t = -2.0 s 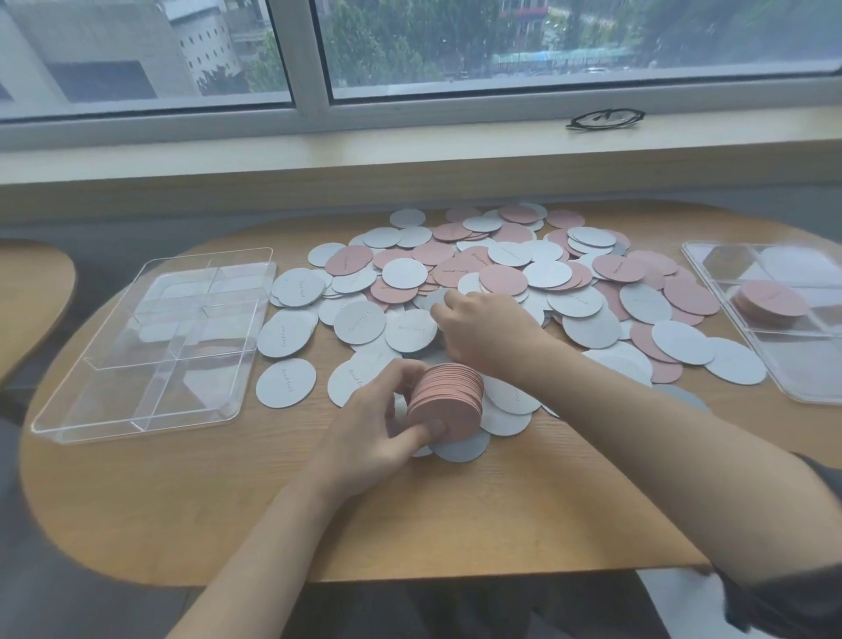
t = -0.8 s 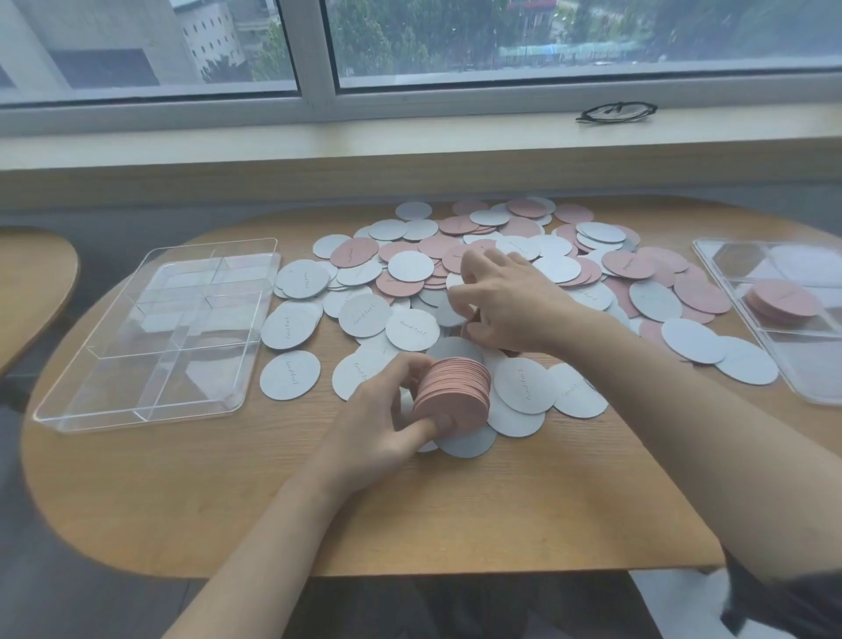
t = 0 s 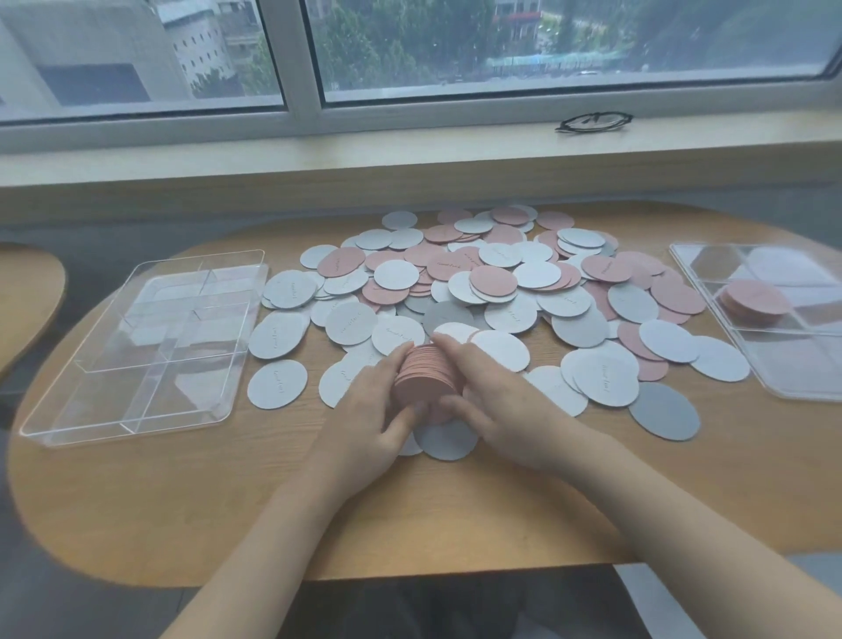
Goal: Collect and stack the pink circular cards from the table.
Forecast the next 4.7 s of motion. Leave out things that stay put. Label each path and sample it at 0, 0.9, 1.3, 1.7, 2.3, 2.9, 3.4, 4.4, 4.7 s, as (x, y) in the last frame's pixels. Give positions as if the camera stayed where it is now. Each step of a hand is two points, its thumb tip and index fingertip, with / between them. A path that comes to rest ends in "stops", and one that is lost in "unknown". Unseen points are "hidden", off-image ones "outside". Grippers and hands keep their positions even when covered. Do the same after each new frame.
stack of pink circular cards: (425, 379) (452, 377) (446, 386) (448, 389) (449, 386) (457, 386) stops
pink circular card: hidden hidden hidden (548, 284) (478, 353) hidden hidden hidden hidden
pink circular card: (637, 341) (637, 341) (637, 341) (637, 341) (637, 341) (637, 341) (649, 346) (638, 342) (620, 345)
left hand: (424, 404)/(414, 343) (466, 392)/(440, 357) (460, 406)/(441, 368) (464, 408)/(444, 369) (460, 411)/(433, 341) (461, 412)/(449, 351) (455, 416)/(447, 366) stops
right hand: (439, 398)/(430, 337) (571, 271)/(578, 269) (546, 278)/(568, 263) (544, 288)/(550, 270) (493, 354)/(483, 332) (474, 396)/(471, 328) (638, 375)/(624, 338) (643, 356)/(637, 345) (646, 321)/(637, 326)

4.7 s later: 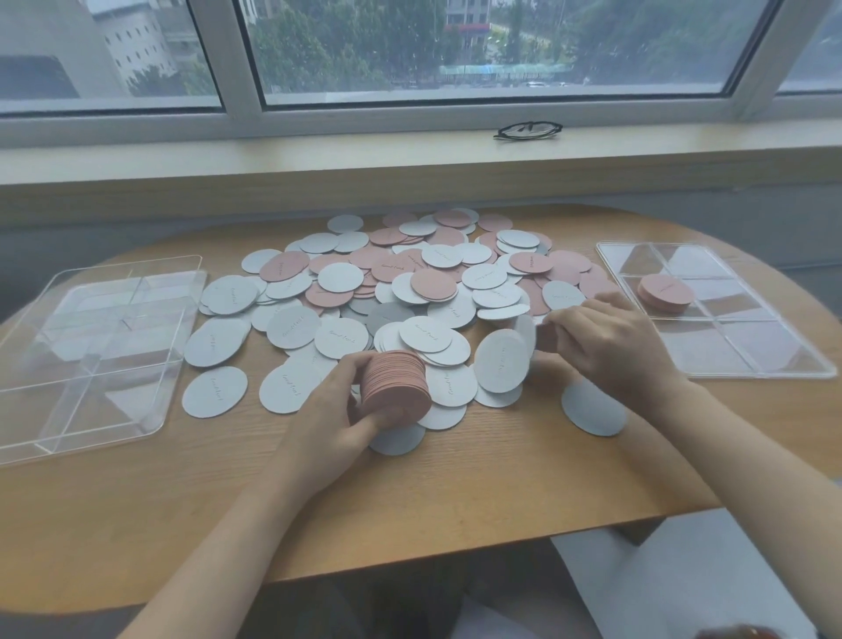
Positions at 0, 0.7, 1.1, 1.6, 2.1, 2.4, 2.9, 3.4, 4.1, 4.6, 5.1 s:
stack of pink circular cards: (395, 389) (394, 385) (392, 381) (397, 386) (396, 387) (397, 387) (396, 387) (396, 387) (415, 376) (440, 373) (445, 374)
pink circular card: (547, 336) (403, 340) hidden hidden hidden hidden hidden hidden hidden hidden hidden
pink circular card: hidden (525, 298) (525, 298) (535, 297) (536, 300) (539, 291) (516, 280) (397, 352) hidden hidden hidden
left hand: (399, 412)/(389, 364) (397, 413)/(385, 349) (401, 411)/(379, 351) (401, 413)/(388, 359) (400, 413)/(387, 360) (401, 413)/(388, 359) (401, 412)/(386, 359) (402, 410)/(379, 344) (395, 408)/(389, 352) (386, 402)/(379, 376) (359, 394)/(350, 396)
right hand: (569, 312)/(563, 318) (435, 341)/(423, 331) (402, 384)/(397, 335) (520, 316)/(530, 284) (513, 326)/(521, 279) (524, 314)/(523, 273) (544, 274)/(538, 254) (426, 348)/(406, 328) (407, 394)/(406, 335) (436, 392)/(431, 331) (443, 390)/(438, 330)

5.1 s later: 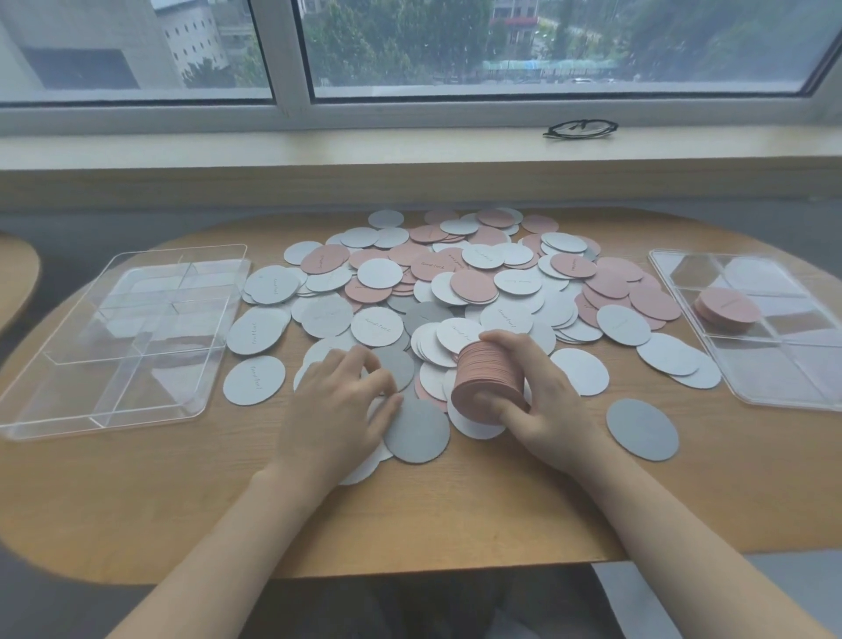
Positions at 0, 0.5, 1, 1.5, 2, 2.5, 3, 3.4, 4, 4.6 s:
stack of pink circular cards: (487, 381) (487, 382) (488, 383) (486, 377) (461, 383) (454, 381) (411, 370) (416, 372) (415, 369) (437, 361)
left hand: (396, 394)/(386, 395) (450, 402)/(426, 359) (433, 386)/(417, 354) (420, 379)/(418, 371) (458, 413)/(443, 341) (452, 407)/(426, 331) (425, 400)/(406, 348) (422, 402)/(406, 352) (419, 401)/(386, 323) (351, 285)/(384, 281)
right hand: (483, 397)/(481, 335) (483, 399)/(481, 336) (482, 398)/(480, 336) (466, 395)/(482, 323) (445, 410)/(463, 328) (444, 409)/(458, 329) (471, 309)/(472, 287) (476, 299)/(479, 294) (422, 380)/(417, 331) (432, 388)/(435, 326)

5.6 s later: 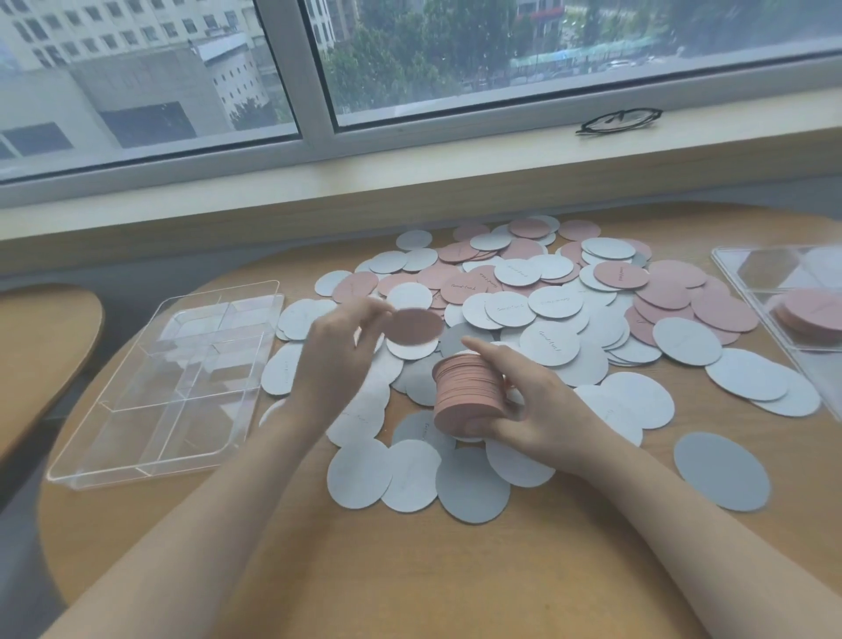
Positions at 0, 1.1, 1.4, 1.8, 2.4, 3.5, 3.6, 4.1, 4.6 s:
pink circular card: (413, 325) (439, 370) (438, 371) hidden hidden hidden hidden hidden hidden
pink circular card: hidden hidden hidden hidden (668, 298) (615, 302) (567, 314) (457, 370) hidden
left hand: (379, 315)/(388, 315) (385, 321)/(374, 322) (373, 309)/(385, 315) (429, 365)/(451, 360) (483, 418)/(442, 338) (483, 440)/(442, 343) (481, 442)/(448, 348) (479, 437)/(445, 348) (479, 447)/(448, 352)
right hand: (466, 425)/(461, 337) (461, 434)/(465, 364) (460, 436)/(458, 358) (458, 432)/(467, 343) (462, 431)/(463, 340) (624, 287)/(626, 294) (588, 297)/(577, 302) (483, 355)/(463, 350) (493, 372)/(484, 360)

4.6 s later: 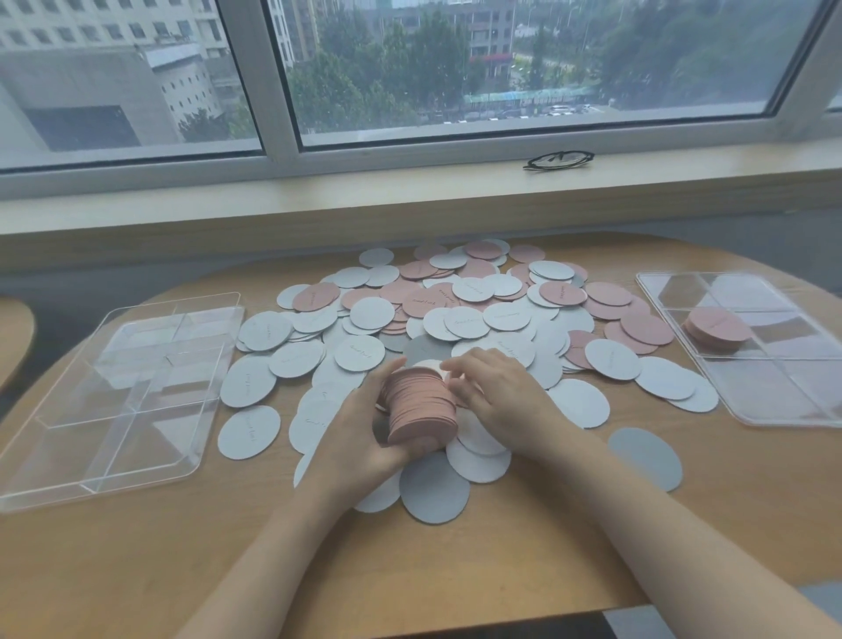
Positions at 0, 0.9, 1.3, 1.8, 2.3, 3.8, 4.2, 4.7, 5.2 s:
pink circular card: hidden (584, 342) (584, 342) (583, 340) (563, 329) hidden hidden hidden hidden
pink circular card: hidden hidden hidden hidden hidden hidden (423, 303) (436, 287) (437, 356)
left hand: (439, 449)/(409, 360) (435, 443)/(393, 347) (441, 443)/(408, 360) (434, 449)/(409, 364) (437, 451)/(412, 367) (438, 442)/(409, 368) (429, 436)/(399, 365) (428, 437)/(400, 365) (430, 442)/(397, 354)
right hand: (451, 379)/(443, 369) (442, 375)/(426, 359) (434, 388)/(427, 353) (594, 345)/(586, 329) (570, 326)/(574, 319) (421, 360)/(415, 349) (421, 298)/(445, 283) (433, 285)/(438, 272) (461, 362)/(434, 340)

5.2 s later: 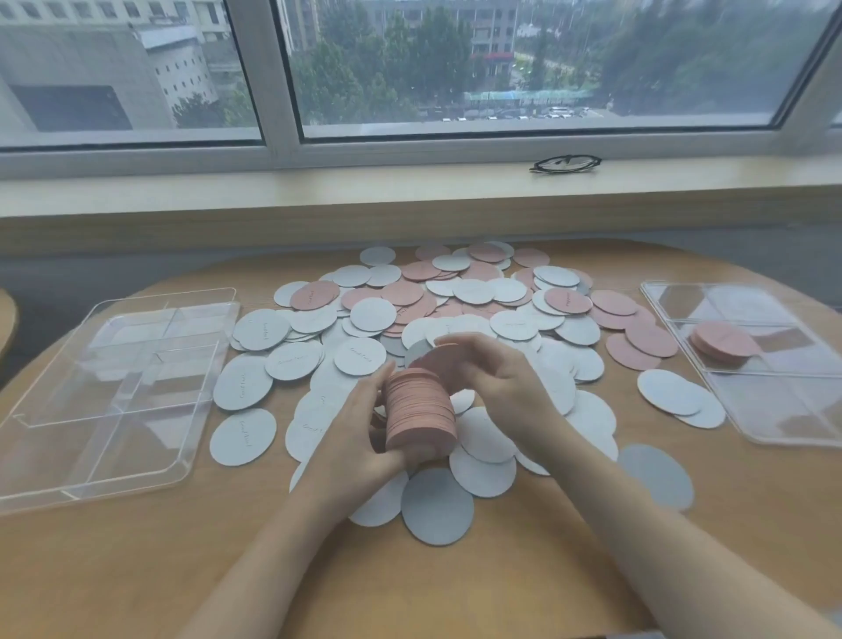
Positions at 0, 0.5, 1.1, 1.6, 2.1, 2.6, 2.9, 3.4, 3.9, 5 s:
pink circular card: (650, 339) (650, 339) hidden hidden (454, 364) hidden hidden hidden hidden hidden
pink circular card: (614, 302) (614, 302) (614, 302) (614, 302) (614, 302) (614, 302) (614, 302) (608, 304) (602, 313) (448, 366)
left hand: (434, 455)/(402, 362) (441, 450)/(406, 355) (445, 464)/(413, 382) (443, 463)/(413, 383) (440, 470)/(417, 385) (453, 456)/(396, 351) (454, 455)/(415, 355) (448, 464)/(416, 367) (448, 468)/(415, 369) (447, 469)/(399, 355)
right hand: (466, 372)/(439, 348) (420, 395)/(421, 349) (602, 355)/(627, 333) (642, 332)/(651, 343) (480, 348)/(460, 340) (422, 409)/(425, 354) (422, 410)/(424, 353) (602, 339)/(608, 303) (600, 314)/(601, 302) (460, 376)/(443, 353)

